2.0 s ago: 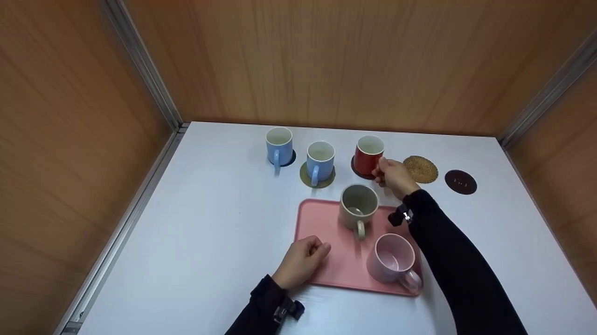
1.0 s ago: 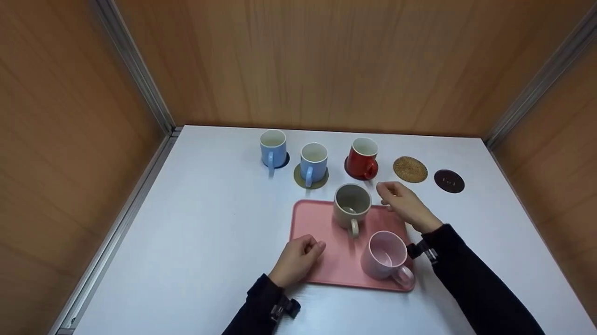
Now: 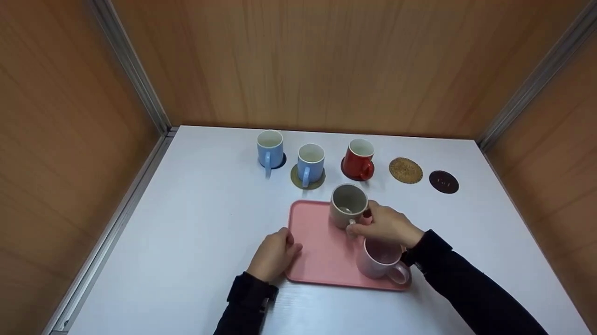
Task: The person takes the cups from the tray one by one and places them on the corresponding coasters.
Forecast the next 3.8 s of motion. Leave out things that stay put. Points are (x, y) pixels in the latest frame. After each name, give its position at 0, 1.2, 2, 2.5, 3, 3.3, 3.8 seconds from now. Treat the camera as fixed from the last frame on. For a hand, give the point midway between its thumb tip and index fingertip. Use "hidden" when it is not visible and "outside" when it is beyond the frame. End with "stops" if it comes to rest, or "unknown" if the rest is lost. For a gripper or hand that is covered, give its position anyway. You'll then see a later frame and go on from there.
grey-green mug: (348, 207) (353, 209) (353, 209) (356, 210) (361, 206) (372, 186) hidden
right hand: (351, 220) (366, 222) (364, 220) (367, 220) (374, 216) (384, 202) unknown

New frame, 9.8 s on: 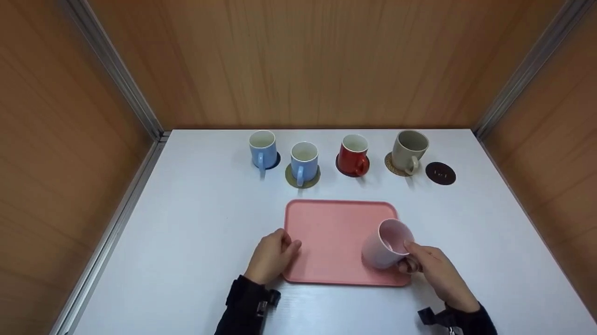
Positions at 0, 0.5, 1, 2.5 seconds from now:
pink mug: (388, 244) (423, 196) (421, 174) hidden
right hand: (403, 254) (431, 206) (431, 179) unknown

